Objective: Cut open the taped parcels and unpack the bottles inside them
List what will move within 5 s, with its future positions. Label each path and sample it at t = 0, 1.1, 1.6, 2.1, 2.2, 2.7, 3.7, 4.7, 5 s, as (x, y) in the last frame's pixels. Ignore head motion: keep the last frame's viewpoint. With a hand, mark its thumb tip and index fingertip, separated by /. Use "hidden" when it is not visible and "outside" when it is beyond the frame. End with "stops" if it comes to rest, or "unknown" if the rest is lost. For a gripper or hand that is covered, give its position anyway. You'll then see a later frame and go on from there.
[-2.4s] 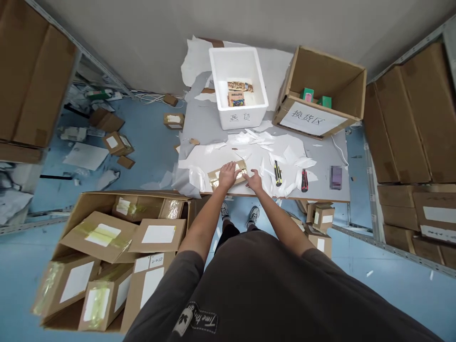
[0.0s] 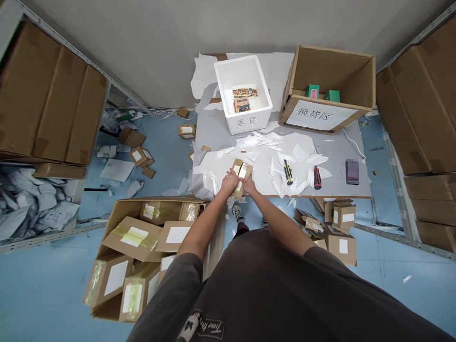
small brown taped cardboard parcel: (241, 177) (237, 180) (240, 180) (241, 182) (240, 181) (241, 181) (229, 168) (222, 167) (222, 167)
green and white product box: hidden (236, 182) (236, 182) (236, 182) (236, 182) (236, 182) (227, 171) (265, 165) (267, 166)
left hand: (237, 177)/(231, 170) (232, 185)/(235, 188) (233, 191)/(235, 185) (239, 202)/(236, 197) (240, 200)/(236, 199) (241, 201)/(239, 199) (233, 189)/(226, 179) (265, 174)/(260, 158) (268, 174)/(261, 162)

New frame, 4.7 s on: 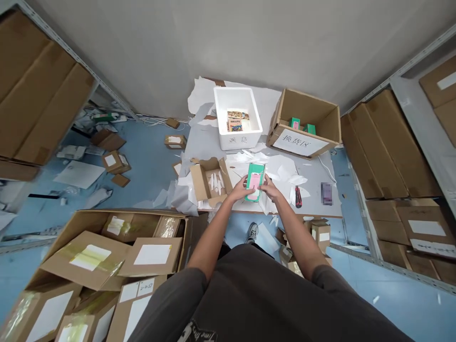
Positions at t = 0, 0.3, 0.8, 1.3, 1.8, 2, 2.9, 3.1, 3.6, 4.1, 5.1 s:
pink bottle with silver lid: hidden hidden hidden (254, 186) (254, 183) (254, 185) (254, 185) (257, 182) (272, 167) (277, 161) (289, 158)
left hand: (254, 190)/(250, 174) (256, 191)/(249, 179) (253, 191)/(253, 178) (249, 180)/(249, 174) unknown
right hand: (256, 186)/(256, 173) (255, 190)/(253, 178) (254, 192)/(251, 180) (251, 193)/(252, 179) (253, 187)/(255, 175) (259, 184)/(258, 176) (255, 191)/(254, 185) (259, 187)/(260, 181) (276, 157)/(285, 152) (287, 169)/(282, 146) (287, 176)/(291, 139)

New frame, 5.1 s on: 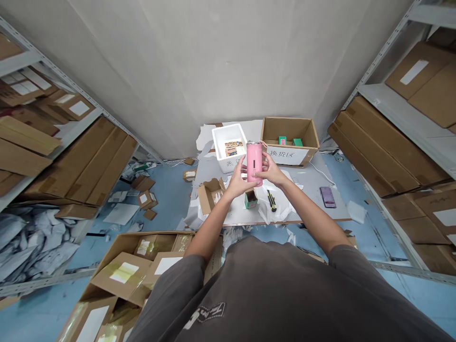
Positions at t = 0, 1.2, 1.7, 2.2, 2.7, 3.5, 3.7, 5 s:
pink bottle with silver lid: (254, 163) (255, 167) (254, 169) (255, 170) (255, 171) (248, 180) (248, 184) (251, 201)
left hand: (259, 183)/(245, 154) (261, 184)/(246, 157) (260, 185)/(246, 157) (261, 186)/(247, 158) (260, 187)/(246, 159) (248, 173)/(248, 163) (246, 179)/(247, 168) (251, 201)/(251, 193)
right hand: (253, 176)/(257, 151) (253, 179)/(256, 154) (253, 180)/(257, 156) (252, 181)/(253, 160) (253, 181)/(256, 160) (257, 192)/(255, 177) (257, 197)/(258, 186) (257, 198)/(259, 197)

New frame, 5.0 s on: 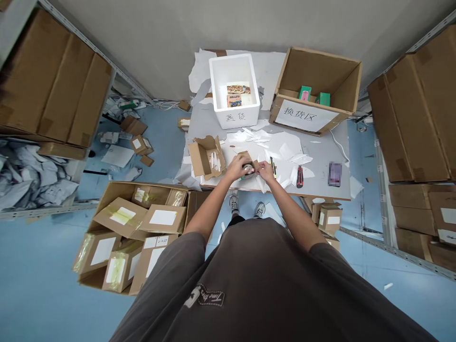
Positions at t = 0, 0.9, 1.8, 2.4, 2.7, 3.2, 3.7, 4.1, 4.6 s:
green and white product box: (248, 169) (244, 172) (246, 170) (253, 164) (268, 141) (329, 77) (321, 97) (315, 100) (315, 100)
left hand: (248, 170)/(250, 161) (244, 175)/(244, 168) (245, 176)/(241, 164) (250, 161)/(246, 151) (266, 138)/(263, 126) (337, 69)/(332, 52) unknown
right hand: (255, 167)/(258, 166) (249, 173)/(248, 167) (246, 176)/(248, 163) (248, 162)/(253, 153) (266, 140)/(272, 131) (336, 69)/(341, 61) (338, 78)/(344, 73) (337, 76)/(346, 69) (252, 104)/(259, 86)

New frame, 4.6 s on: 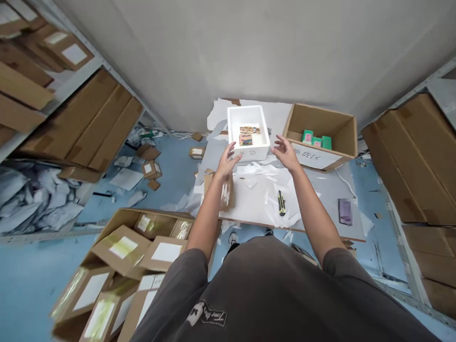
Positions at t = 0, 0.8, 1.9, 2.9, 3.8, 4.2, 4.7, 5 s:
small brown taped cardboard parcel: (217, 190) (226, 194) (443, 302) hidden hidden hidden hidden hidden
small taped parcel with white label: (165, 254) (165, 254) (165, 254) (165, 254) (168, 256) (160, 261) (188, 202) (241, 185)
left hand: (242, 154)/(237, 142) (220, 213)/(222, 211) (407, 306)/(424, 306) (201, 266)/(189, 254) (187, 269)/(179, 258) (180, 272)/(169, 263) (200, 226)/(196, 214) (239, 207)/(242, 196)
right hand: (269, 148)/(273, 133) (231, 216)/(231, 207) (408, 317)/(438, 312) (239, 244)/(238, 220) (193, 256)/(181, 244) (184, 266)/(169, 257) (206, 224)/(195, 208) (246, 207)/(245, 191)

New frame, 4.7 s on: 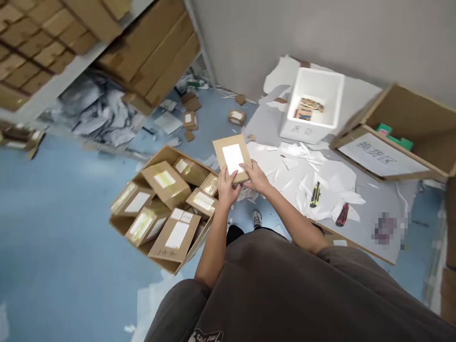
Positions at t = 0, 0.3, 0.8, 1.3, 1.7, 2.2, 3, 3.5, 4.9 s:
small taped parcel with white label: (233, 158) (285, 161) (282, 172) (285, 171) (279, 170) (288, 173) (287, 169) (283, 170) (282, 170)
left hand: (238, 184)/(237, 171) (275, 181)/(282, 172) (267, 187)/(275, 175) (274, 186)/(270, 172) (271, 187)/(273, 174) (278, 187)/(272, 174) (278, 188)/(274, 175) (275, 189)/(279, 176) (276, 177)/(277, 153)
right hand: (243, 184)/(238, 165) (282, 183)/(286, 168) (278, 191)/(290, 180) (287, 192)/(292, 180) (276, 190)/(282, 178) (283, 193)/(285, 180) (284, 189)/(284, 176) (283, 190)/(285, 180) (315, 190)/(317, 189)

